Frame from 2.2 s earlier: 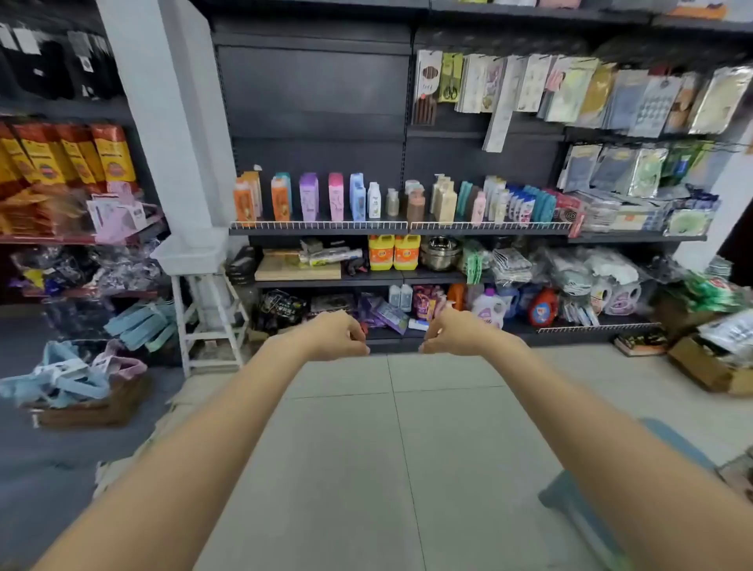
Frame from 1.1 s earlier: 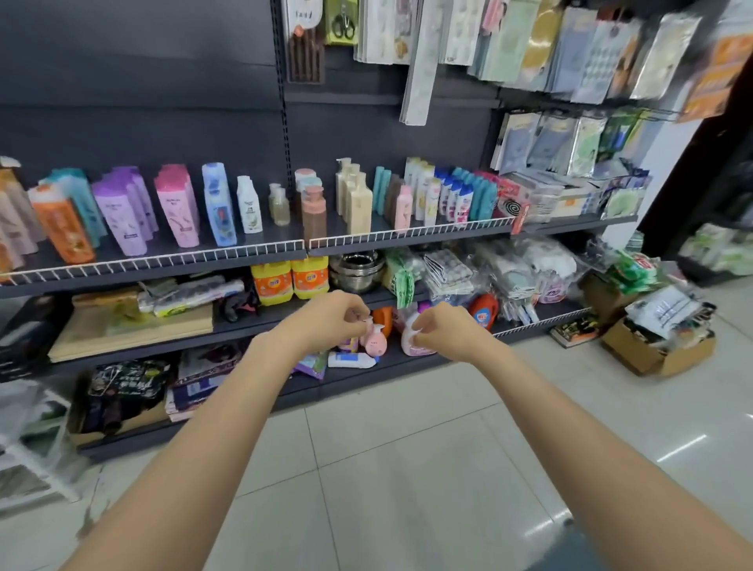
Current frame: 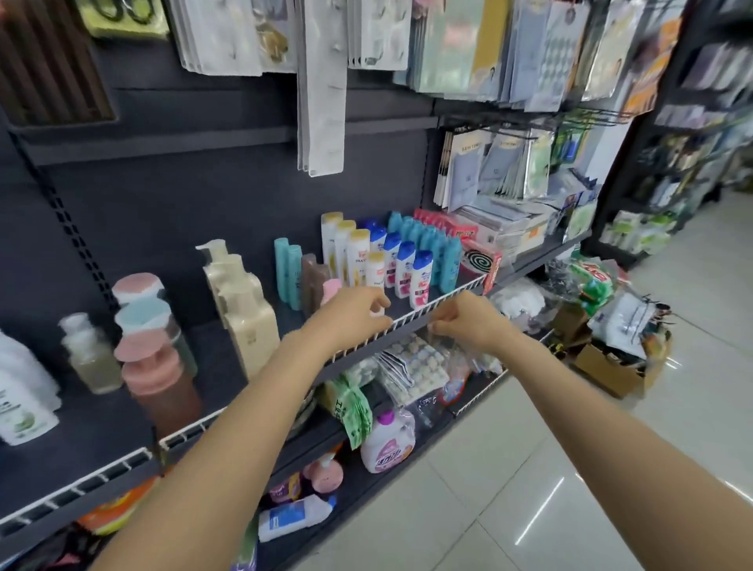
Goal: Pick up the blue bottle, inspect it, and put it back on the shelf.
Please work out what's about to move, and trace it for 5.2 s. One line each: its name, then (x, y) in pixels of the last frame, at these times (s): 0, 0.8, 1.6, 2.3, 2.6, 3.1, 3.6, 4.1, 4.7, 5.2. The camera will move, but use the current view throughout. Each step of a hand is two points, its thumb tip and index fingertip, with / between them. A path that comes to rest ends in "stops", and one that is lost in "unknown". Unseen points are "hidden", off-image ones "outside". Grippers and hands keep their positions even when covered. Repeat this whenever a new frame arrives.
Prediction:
light blue shampoo bottle: hidden (391, 227) (391, 227) (391, 227) (392, 229) (393, 220) (397, 192) (399, 185) (400, 183) (405, 179)
left hand: (392, 319)/(389, 302) (469, 247)/(463, 241) (423, 212)/(418, 209) (388, 217)/(378, 210) (384, 223)/(371, 213) (383, 223)/(370, 213) (398, 201)/(388, 199) (398, 187)/(394, 181) (400, 181)/(385, 175) (408, 184)/(400, 163)
right hand: (431, 322)/(430, 324) (499, 241)/(496, 242) (445, 199)/(439, 200) (406, 204)/(398, 201) (398, 213)/(390, 210) (398, 205)/(394, 201) (415, 165)/(412, 162) (419, 162)/(414, 164) (425, 169)/(414, 166) (427, 171)/(415, 166)

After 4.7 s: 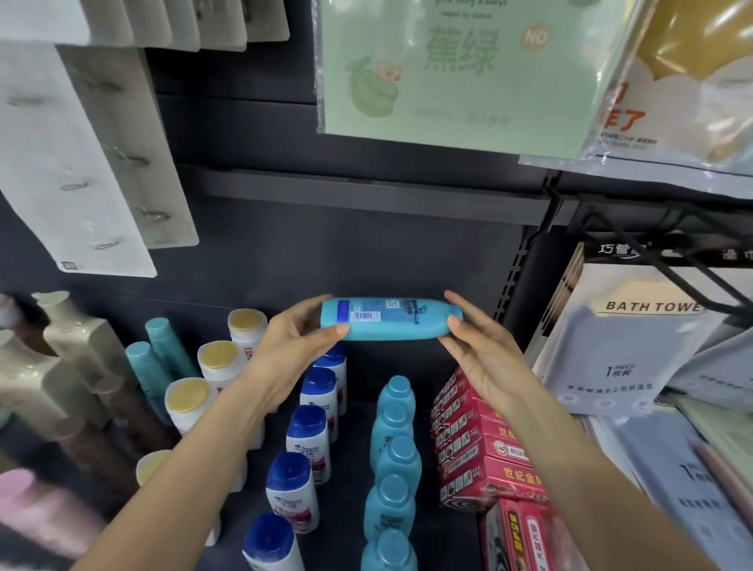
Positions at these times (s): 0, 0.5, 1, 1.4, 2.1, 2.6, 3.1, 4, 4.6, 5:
light blue shampoo bottle: (391, 318) (393, 319) (400, 316) (412, 313) (404, 335) (399, 363) (394, 369) (385, 387) stops
light blue shampoo bottle: (397, 394) (397, 394) (397, 394) (397, 394) (397, 394) (397, 394) (397, 394) (395, 394) (373, 360) (379, 343)
left hand: (347, 327)/(341, 296) (352, 345)/(341, 295) (342, 307)/(355, 324) (360, 324)/(371, 328) (332, 365)/(336, 332) (335, 366)/(340, 338) (336, 365)/(339, 337) (332, 369)/(336, 342) (339, 361)/(343, 341) (326, 342)/(342, 361)
right hand: (448, 318)/(440, 294) (452, 324)/(445, 296) (455, 309)/(448, 290) (460, 276)/(463, 286) (408, 318)/(411, 297) (402, 356)/(404, 333) (401, 368)/(398, 350) (391, 391)/(388, 368) (383, 325)/(382, 304) (438, 316)/(433, 301)

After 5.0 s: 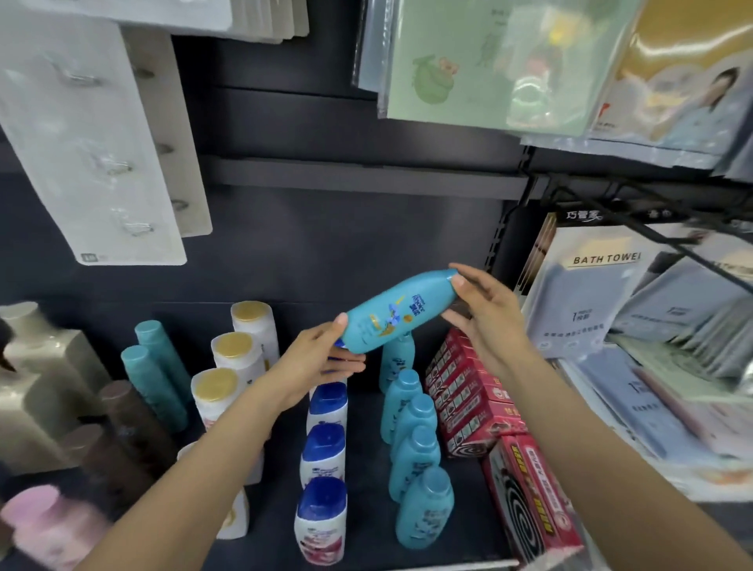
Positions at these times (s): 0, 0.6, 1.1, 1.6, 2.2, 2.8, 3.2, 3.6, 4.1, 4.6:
light blue shampoo bottle: (398, 312) (394, 323) (401, 334) (412, 333) (421, 313) (395, 347) (392, 355) (388, 356) (390, 377) (390, 377)
left hand: (348, 317)/(361, 334) (351, 342)/(344, 302) (344, 370)/(345, 320) (344, 338)/(361, 343) (339, 368)/(341, 341) (339, 373)/(345, 345) stops
right hand: (451, 280)/(444, 268) (448, 311)/(433, 306) (446, 317)/(435, 291) (449, 308)/(443, 292) (431, 297)/(439, 277) (399, 351)/(406, 337) (399, 366)/(397, 347) (401, 363)/(399, 342) (392, 380)/(392, 366) (398, 381)/(397, 361)

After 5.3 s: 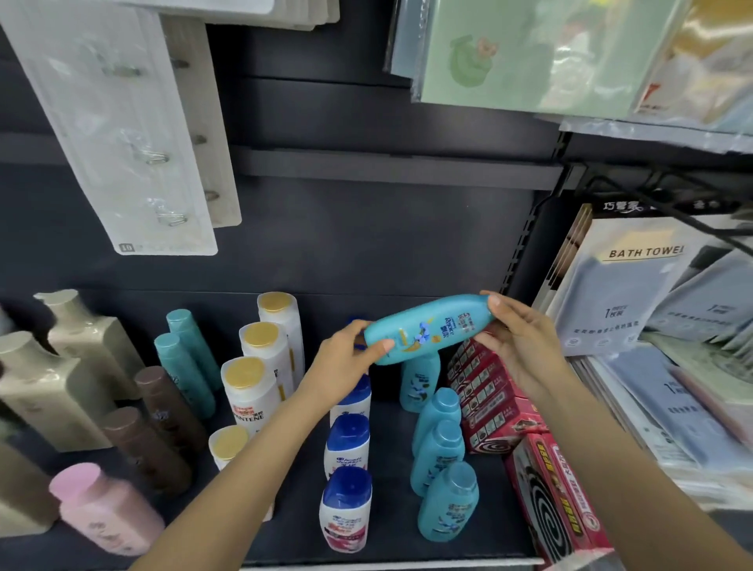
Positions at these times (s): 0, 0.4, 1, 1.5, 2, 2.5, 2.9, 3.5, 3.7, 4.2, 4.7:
light blue shampoo bottle: (428, 328) (419, 317) (426, 317) (426, 315) (432, 320) (438, 343) (433, 371) (422, 382) (423, 383) (460, 432) (460, 432)
left hand: (391, 341)/(384, 325) (381, 336)/(375, 307) (384, 348)/(377, 299) (371, 324)/(371, 308) (373, 325)/(382, 335) (368, 365)/(364, 333) (369, 366)/(366, 337) (369, 366)/(365, 336) (368, 364)/(365, 335) (362, 398)/(361, 366) (359, 404)/(358, 369)
right hand: (488, 300)/(475, 294) (481, 311)/(468, 299) (481, 321)/(473, 295) (483, 314)/(470, 297) (472, 303)/(469, 285) (443, 326)/(446, 303) (430, 364)/(431, 343) (425, 382)/(428, 368) (426, 379)/(429, 364) (440, 403)/(436, 378) (438, 403)/(433, 378)

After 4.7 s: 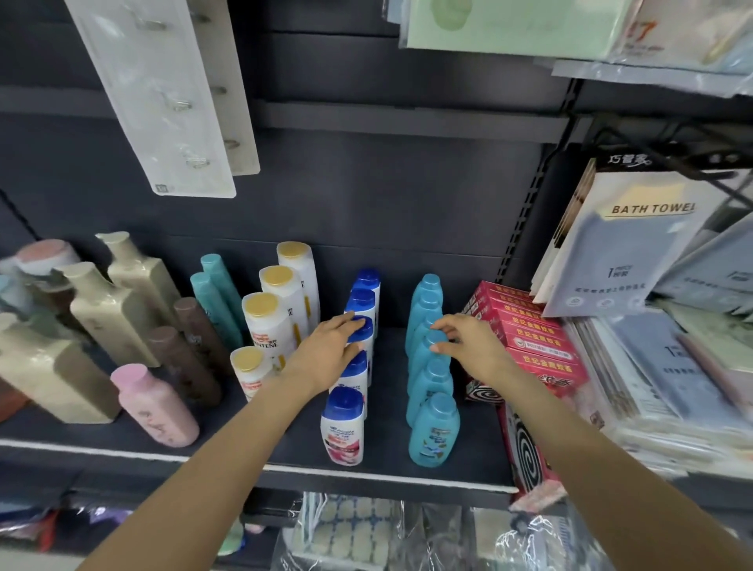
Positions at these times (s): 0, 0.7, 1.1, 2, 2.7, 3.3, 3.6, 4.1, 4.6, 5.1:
light blue shampoo bottle: (428, 351) (425, 304) (425, 299) (408, 301) (410, 296) (431, 295) (434, 308) (427, 342) (423, 355) (423, 356)
left hand: (359, 340)/(362, 312) (390, 319)/(388, 302) (381, 297)/(383, 298) (373, 339)/(364, 278) (362, 306)/(368, 294) (364, 319)/(370, 324) (359, 334)/(362, 307) (361, 340)/(368, 313) stops
right hand: (431, 345)/(430, 324) (480, 271)/(477, 257) (493, 278)/(486, 263) (476, 292)/(469, 264) (479, 284)/(471, 266) (471, 271)/(478, 244) (456, 285)/(461, 253) (434, 339)/(428, 309) (433, 354)/(424, 329) (438, 353)/(430, 325)

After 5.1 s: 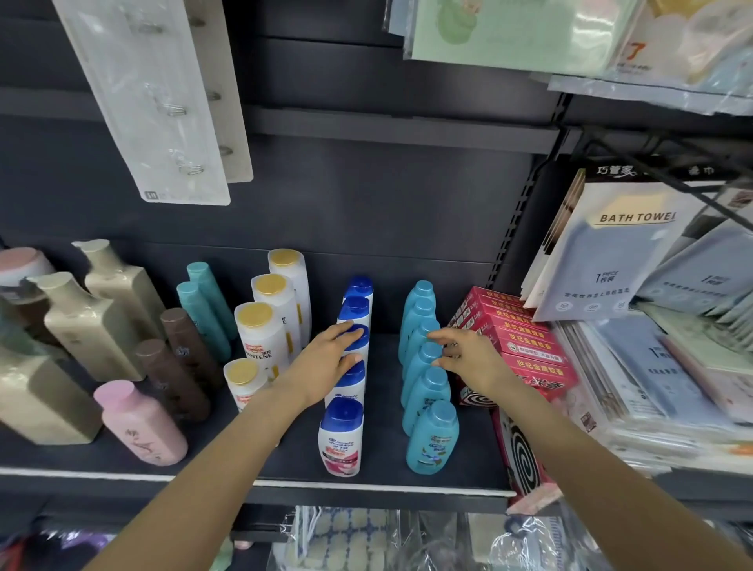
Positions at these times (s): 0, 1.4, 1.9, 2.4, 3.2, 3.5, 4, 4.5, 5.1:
light blue shampoo bottle: (421, 363) (424, 394) stops
light blue shampoo bottle: (426, 394) (424, 328) (422, 305) (414, 320) (406, 314) (415, 319) (441, 361) (427, 387) (420, 397)
left hand: (357, 350)/(362, 321) (375, 346)/(370, 313) (362, 310)/(372, 312) (363, 358)/(360, 296) (339, 316)/(352, 314) (356, 318)/(370, 334) (374, 401)/(366, 346) (368, 396)/(362, 356) (363, 395)/(363, 354)
right hand: (435, 359)/(426, 331) (454, 295)/(451, 279) (486, 294)/(485, 262) (483, 309)/(472, 284) (477, 304)/(466, 282) (476, 287)/(470, 274) (448, 333)/(448, 314) (429, 374)/(430, 352) (426, 382)/(430, 360)

